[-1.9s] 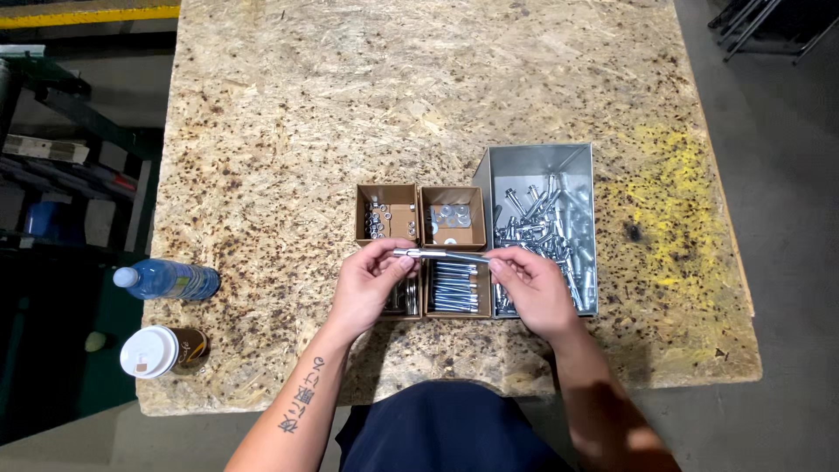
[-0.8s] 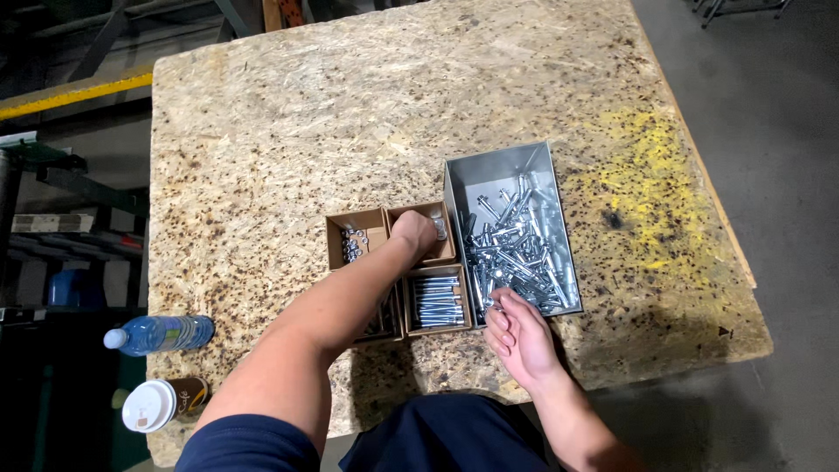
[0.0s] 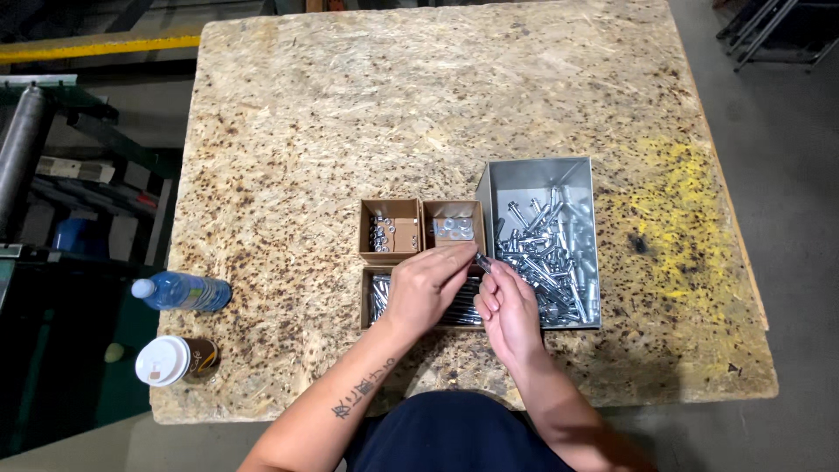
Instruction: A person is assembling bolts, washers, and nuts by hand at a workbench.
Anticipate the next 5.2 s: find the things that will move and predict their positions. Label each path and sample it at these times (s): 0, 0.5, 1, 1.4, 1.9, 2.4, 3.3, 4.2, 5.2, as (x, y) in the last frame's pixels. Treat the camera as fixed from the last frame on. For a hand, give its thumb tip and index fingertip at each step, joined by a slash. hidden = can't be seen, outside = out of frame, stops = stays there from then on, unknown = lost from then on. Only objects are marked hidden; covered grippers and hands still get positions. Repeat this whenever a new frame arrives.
steel bolt with sleeve: (485, 265) (502, 275) (546, 286) (528, 287) (520, 296) (510, 289) (484, 284) (495, 288) hidden
flat steel washer: (477, 258) (500, 267) (547, 282) (528, 283) (520, 293) (509, 285) (474, 276) (490, 284) hidden
small hex nut: hidden hidden hidden hidden hidden hidden (468, 275) (490, 282) hidden
left hand: (469, 266)/(481, 256) (454, 255)/(461, 245) (395, 294)/(394, 297) (397, 289)/(391, 287) (390, 221)/(392, 227) (382, 231)/(385, 236) (470, 281)/(468, 271) (408, 256)/(397, 224) (389, 304)/(388, 309)
right hand: (494, 269)/(483, 262) (507, 275)/(498, 267) (548, 288)/(544, 289) (532, 289)/(530, 290) (527, 295)/(523, 300) (519, 291)/(517, 291) (494, 285)/(485, 276) (506, 292)/(498, 284) (508, 287)/(501, 278)

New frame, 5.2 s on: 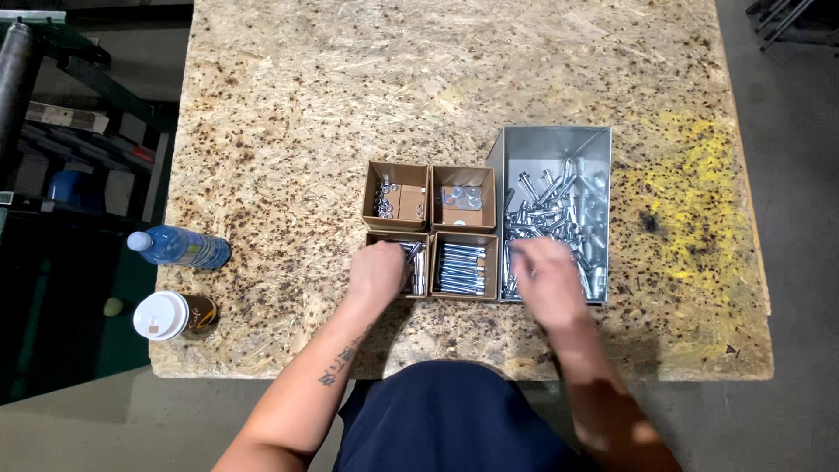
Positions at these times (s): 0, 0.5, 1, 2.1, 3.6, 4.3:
steel bolt with sleeve: hidden hidden hidden (492, 269) (482, 235) (505, 261)
flat steel washer: hidden hidden hidden hidden (471, 219) (504, 257)
left hand: (391, 270)/(390, 275) (419, 266)/(400, 261) (393, 260)/(387, 264) (461, 199)/(463, 206) (471, 234)/(477, 230) (393, 195)/(394, 201)
right hand: (516, 257)/(509, 248) (467, 271)/(468, 276) (469, 266)/(471, 270) (503, 260)/(482, 262) (492, 242)/(483, 229) (516, 259)/(513, 269)

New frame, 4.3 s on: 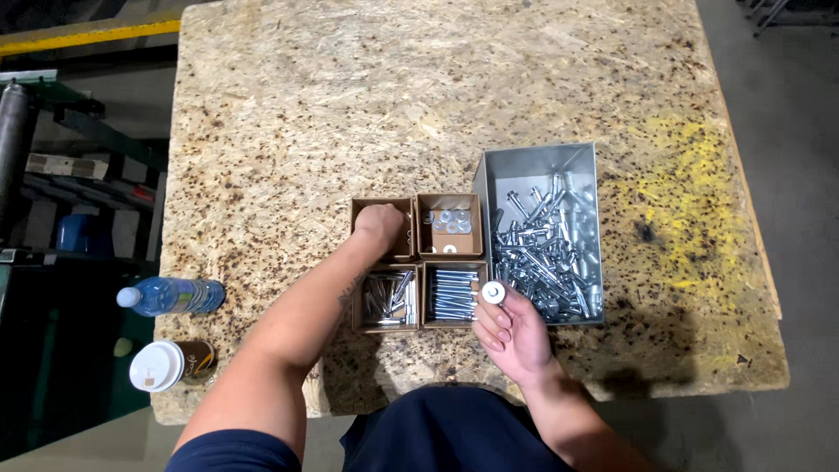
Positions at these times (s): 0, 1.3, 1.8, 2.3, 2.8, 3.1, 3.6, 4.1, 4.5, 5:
steel bolt with sleeve: (494, 295) (475, 286) (466, 281) (472, 287) (483, 291) (487, 292) (516, 301) (548, 272) hidden hidden
flat steel washer: (493, 291) (467, 279) (456, 277) (466, 286) (480, 286) (484, 286) (514, 297) (534, 266) hidden hidden
small hex nut: hidden hidden (446, 277) (460, 292) (480, 286) (484, 286) (514, 295) hidden hidden hidden
left hand: (385, 224)/(387, 229) (440, 270)/(447, 260) (443, 282)/(438, 273) (459, 292)/(465, 282) (390, 242)/(382, 213) (443, 246)/(434, 216) (442, 221)/(443, 227) (444, 223)/(443, 229) (447, 219)/(443, 225) (441, 228)/(445, 221)
right hand: (505, 292)/(503, 303) (487, 288)/(476, 281) (469, 291)/(462, 278) (479, 293)/(470, 283) (491, 294)/(476, 286) (497, 291)/(484, 296) (526, 301)/(520, 309) (547, 282)/(543, 267) (453, 305)/(446, 301) (457, 289)/(454, 298)

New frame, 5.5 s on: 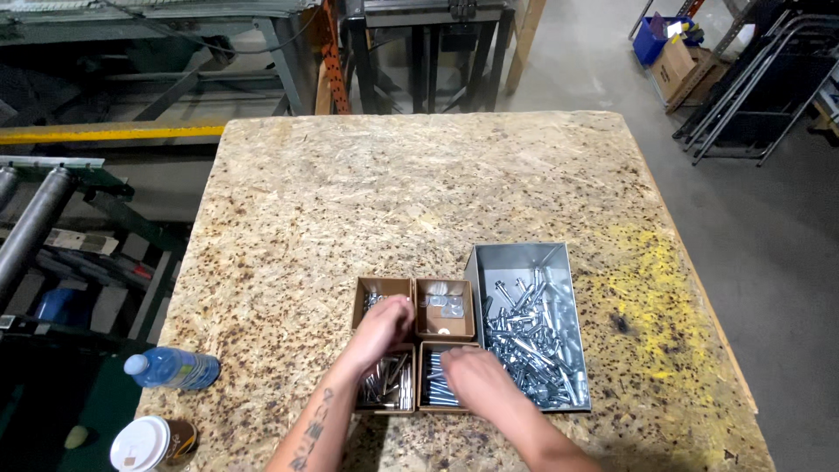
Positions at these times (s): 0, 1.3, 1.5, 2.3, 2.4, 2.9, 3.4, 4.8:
steel bolt: hidden (476, 358) (464, 355) (444, 371) (448, 371) (467, 366) (456, 364) (500, 376)
metal sleeve: hidden hidden (408, 364) (439, 372) (444, 371) (468, 368) hidden hidden
flat steel washer: hidden hidden hidden hidden hidden hidden (443, 361) (500, 373)
left hand: (403, 310)/(407, 323) (400, 364)/(394, 364) (415, 369)/(410, 368) (431, 385)/(425, 384) (438, 396)/(433, 393) (405, 367)/(423, 353) (441, 366)/(427, 352) (436, 300)/(445, 303)
right hand: (459, 370)/(454, 382) (486, 357)/(486, 337) (473, 355)/(476, 332) (443, 382)/(437, 383) (448, 384)/(434, 394) (473, 363)/(459, 357) (465, 362)/(452, 359) (509, 371)/(506, 380)

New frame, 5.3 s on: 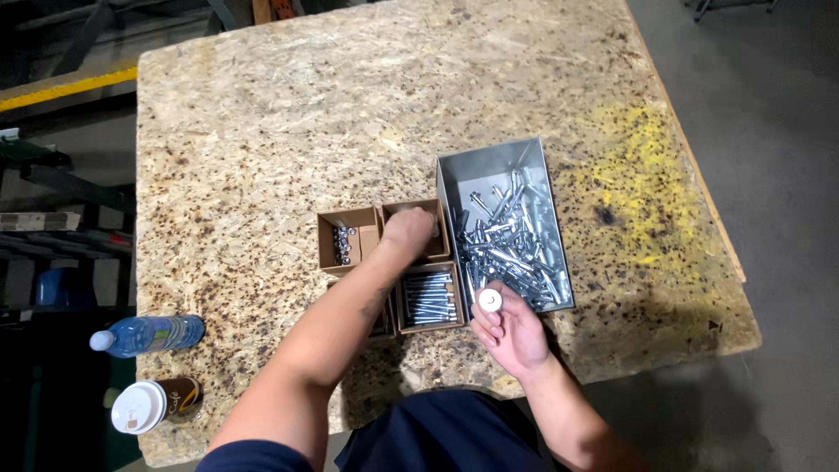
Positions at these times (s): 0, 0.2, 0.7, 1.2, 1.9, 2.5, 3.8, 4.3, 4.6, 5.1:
steel bolt: (490, 302) (489, 302) (455, 313) (473, 298) (471, 274) (472, 273) (445, 288) (443, 294) (472, 294) (515, 269)
metal sleeve: hidden hidden hidden hidden (473, 275) (473, 276) hidden hidden hidden (517, 270)
flat steel washer: (489, 299) (488, 299) (454, 310) (470, 295) (464, 265) (463, 265) (439, 286) (438, 289) (470, 291) (499, 264)
small hex nut: hidden hidden hidden hidden hidden hidden (425, 295) (437, 288) (470, 289) (496, 264)
left hand: (418, 230)/(419, 235) (389, 220)/(382, 224) (358, 241)/(358, 243) (350, 242)/(353, 249) (358, 252)/(356, 254) (371, 249)/(368, 244) (423, 298)/(427, 290) (422, 314)/(386, 231) (407, 288)/(384, 241) (366, 301)/(366, 292)
right hand: (499, 298)/(497, 305) (496, 299)/(494, 304) (463, 307)/(456, 311) (481, 295)/(473, 298) (484, 275)/(476, 279) (483, 275)/(471, 273) (454, 295)/(441, 280) (454, 297)/(440, 288) (482, 299)/(469, 292) (515, 280)/(510, 268)

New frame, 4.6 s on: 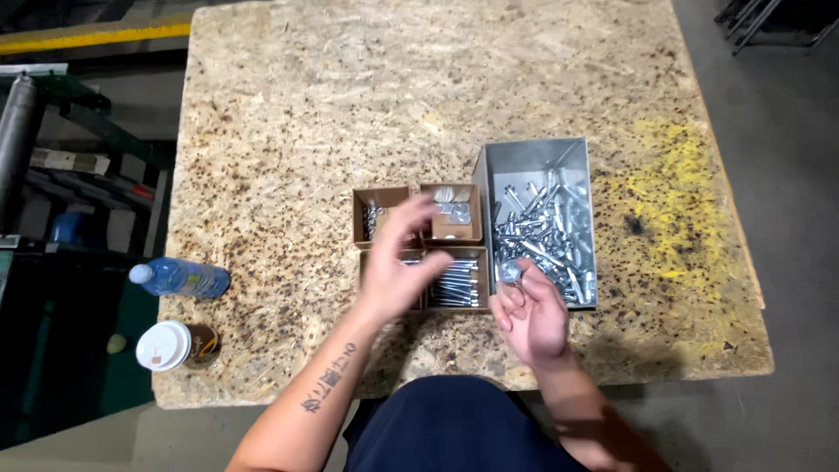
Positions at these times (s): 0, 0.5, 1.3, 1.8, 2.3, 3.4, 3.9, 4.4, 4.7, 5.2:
steel bolt: (513, 275) (552, 261) hidden hidden hidden hidden hidden hidden hidden hidden
flat steel washer: (511, 271) (536, 254) hidden hidden hidden hidden hidden hidden hidden hidden
small hex nut: (511, 270) (532, 253) hidden hidden hidden hidden hidden hidden hidden hidden
steel bolt: hidden hidden hidden (469, 257) (443, 258) (519, 286) (509, 287) (507, 290) (514, 285) (479, 272)
metal sleeve: hidden hidden hidden (418, 258) (424, 248) (519, 289) (510, 289) (509, 291) (516, 288) (481, 276)
flat steel washer: hidden hidden hidden hidden hidden hidden hidden hidden (467, 216) (470, 255)
left hand: (457, 256)/(441, 209) (402, 271)/(402, 263) (417, 284)/(403, 286) (411, 262)/(411, 251) (415, 249)/(417, 236) (449, 220)/(446, 228) (455, 220)/(453, 225) (457, 221)/(459, 218) (443, 215)/(453, 216) (468, 251)/(471, 241)
right hand: (522, 281)/(510, 272) (550, 271)/(547, 259) (462, 285)/(462, 288) (472, 261)/(465, 255) (464, 271)/(451, 266) (525, 266)/(501, 292) (514, 265)/(493, 292) (511, 271)/(492, 292) (517, 275)/(505, 278) (476, 261)/(457, 251)

